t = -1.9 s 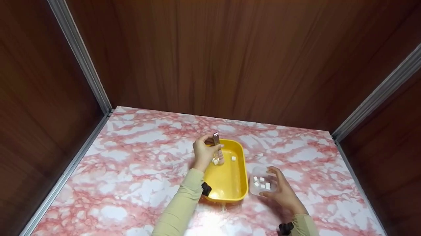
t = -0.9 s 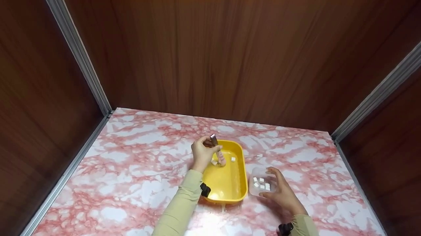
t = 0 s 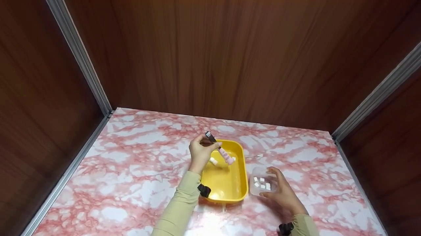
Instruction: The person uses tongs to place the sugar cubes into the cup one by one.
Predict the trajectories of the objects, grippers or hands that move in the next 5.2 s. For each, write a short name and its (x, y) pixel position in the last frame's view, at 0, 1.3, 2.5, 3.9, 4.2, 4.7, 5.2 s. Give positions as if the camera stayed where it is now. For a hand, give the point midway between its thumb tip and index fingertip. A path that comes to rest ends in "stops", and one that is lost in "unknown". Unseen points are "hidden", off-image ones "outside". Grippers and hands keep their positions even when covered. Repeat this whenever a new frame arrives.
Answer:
metal tongs with pink tips: (219, 147) (228, 151) (245, 161) (251, 166) (251, 166) (254, 167) (255, 166)
left hand: (220, 139) (226, 141) (244, 151) (251, 156) (252, 157) (254, 156) (253, 153)

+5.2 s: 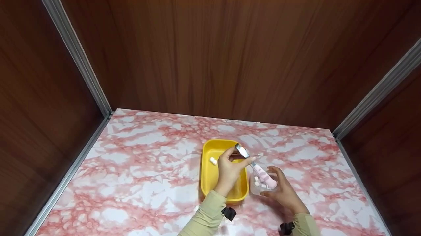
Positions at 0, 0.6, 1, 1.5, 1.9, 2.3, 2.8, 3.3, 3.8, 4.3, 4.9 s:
metal tongs with pink tips: (255, 165) (245, 159) (237, 154) (228, 148) (226, 145) (225, 145) (226, 142) (228, 144) (230, 145) (231, 148) (232, 149)
left hand: (253, 153) (244, 146) (234, 142) (228, 137) (227, 134) (226, 133) (227, 131) (231, 133) (233, 133) (236, 137) (237, 138)

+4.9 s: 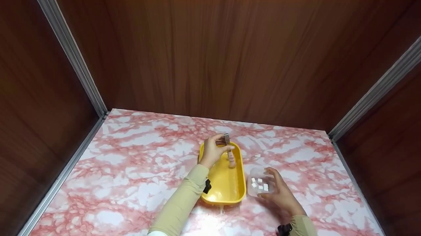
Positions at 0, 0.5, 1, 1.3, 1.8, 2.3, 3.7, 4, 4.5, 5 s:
left hand: (234, 140) (234, 140) (233, 141) (232, 141) (232, 140) (231, 140) (226, 140) (226, 139) (227, 140) (231, 143)

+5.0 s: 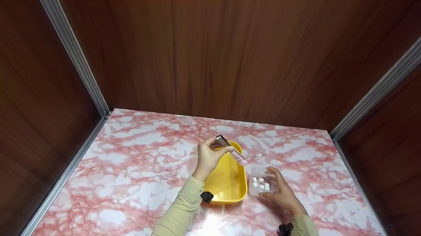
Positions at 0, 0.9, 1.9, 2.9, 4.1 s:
metal tongs with pink tips: (232, 149) (241, 157) (250, 166) (252, 169) (252, 164)
left hand: (232, 142) (242, 151) (252, 157) (253, 159) (251, 154)

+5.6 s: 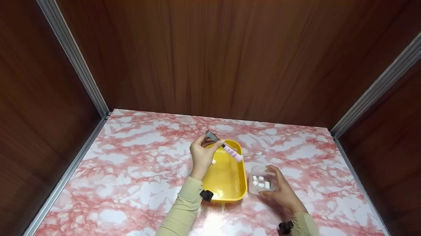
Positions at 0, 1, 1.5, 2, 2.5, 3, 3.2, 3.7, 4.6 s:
metal tongs with pink tips: (224, 146) (210, 141) (207, 143) (209, 148) (211, 147) (213, 148) (215, 150) (219, 151) (219, 152)
left hand: (222, 136) (210, 132) (208, 134) (211, 137) (214, 137) (217, 137) (219, 139) (224, 138) (224, 143)

